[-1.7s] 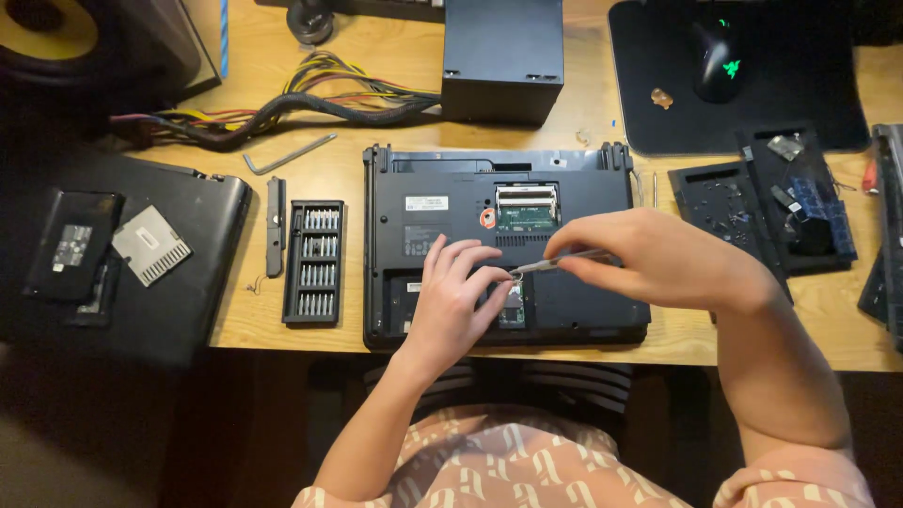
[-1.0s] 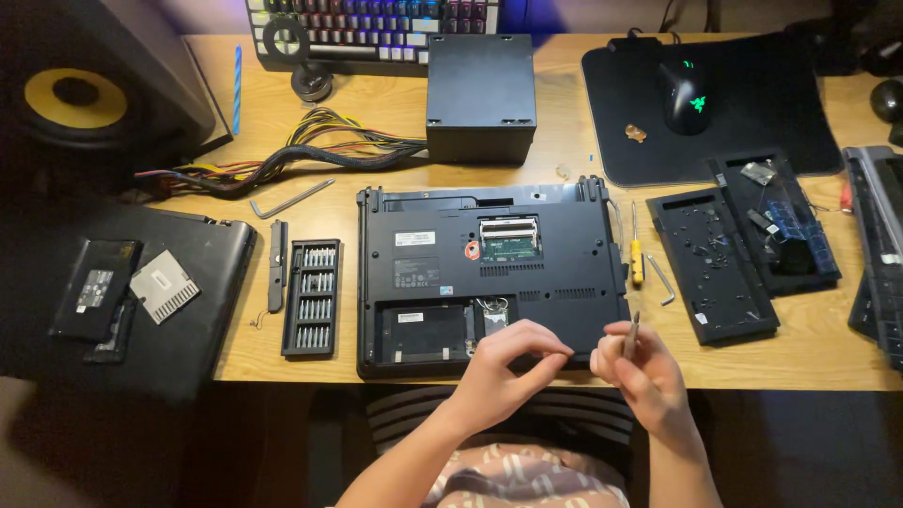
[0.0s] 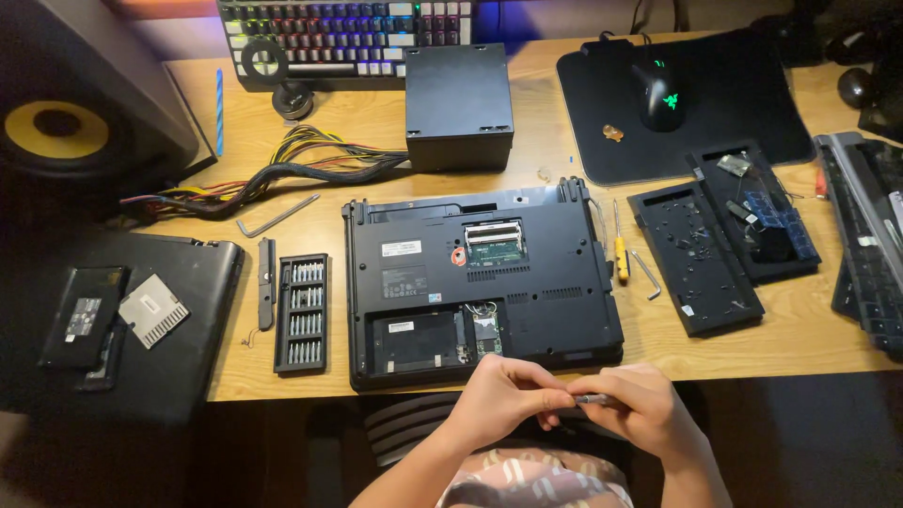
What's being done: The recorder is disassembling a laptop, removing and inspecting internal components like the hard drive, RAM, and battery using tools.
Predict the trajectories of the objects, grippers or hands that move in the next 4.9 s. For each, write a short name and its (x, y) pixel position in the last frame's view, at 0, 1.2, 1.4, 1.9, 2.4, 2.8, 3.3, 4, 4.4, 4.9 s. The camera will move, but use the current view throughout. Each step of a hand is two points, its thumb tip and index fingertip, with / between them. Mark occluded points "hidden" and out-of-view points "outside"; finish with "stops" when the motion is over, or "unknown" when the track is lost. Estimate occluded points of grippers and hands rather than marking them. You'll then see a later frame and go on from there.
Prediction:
silver precision screwdriver: (593, 399) (748, 231) (698, 199) (692, 199) (541, 336) (522, 338) (558, 352) (576, 331) stops
left hand: (566, 398)/(567, 397) (593, 457)/(618, 431) (586, 404)/(604, 380) (565, 387)/(581, 365) (522, 336)/(525, 322) (510, 339)/(516, 328) (508, 347)/(508, 335) (469, 344)/(462, 335) (336, 323)/(287, 306) (340, 318)/(277, 288)
right hand: (580, 407)/(579, 387) (719, 239)/(731, 235) (690, 213)/(697, 208) (683, 212)/(690, 201) (557, 347)/(547, 334) (534, 352)/(524, 340) (537, 364)/(533, 348) (548, 340)/(546, 336) (547, 339)/(546, 335) (543, 338)/(538, 332)

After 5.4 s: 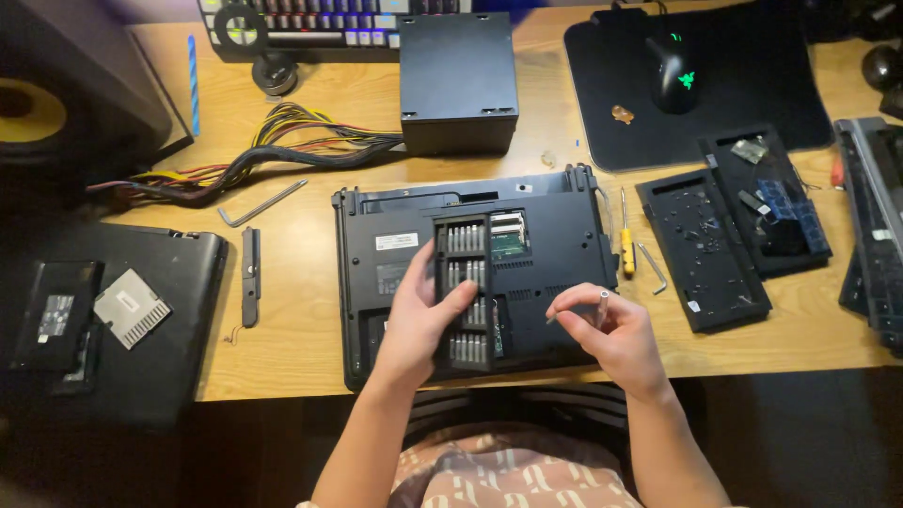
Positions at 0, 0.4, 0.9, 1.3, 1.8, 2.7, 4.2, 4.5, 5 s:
silver precision screwdriver: (602, 308) (652, 282) (607, 270) (611, 269) (559, 346) (542, 348) hidden (581, 220) (581, 220)
black screwdriver bit case: (464, 292) (553, 275) (556, 291) (531, 294) (498, 267) (496, 274) (409, 246) stops
small metal screwdriver bit: (550, 319) (595, 290) (557, 277) hidden hidden hidden hidden hidden hidden
left hand: (473, 287)/(448, 235) (543, 315)/(527, 240) (556, 305)/(535, 252) (534, 292)/(518, 256) (492, 262)/(480, 237) (483, 254)/(485, 240) (502, 295)/(481, 227) (493, 291)/(473, 238) (468, 291)/(446, 242)
right hand: (564, 317)/(560, 312) (604, 287)/(606, 284) (564, 274)/(567, 269) (570, 273)/(567, 258) (537, 338)/(539, 318) (532, 344)/(533, 317) (529, 292)/(548, 223) (529, 284)/(541, 227) (529, 282)/(539, 229)

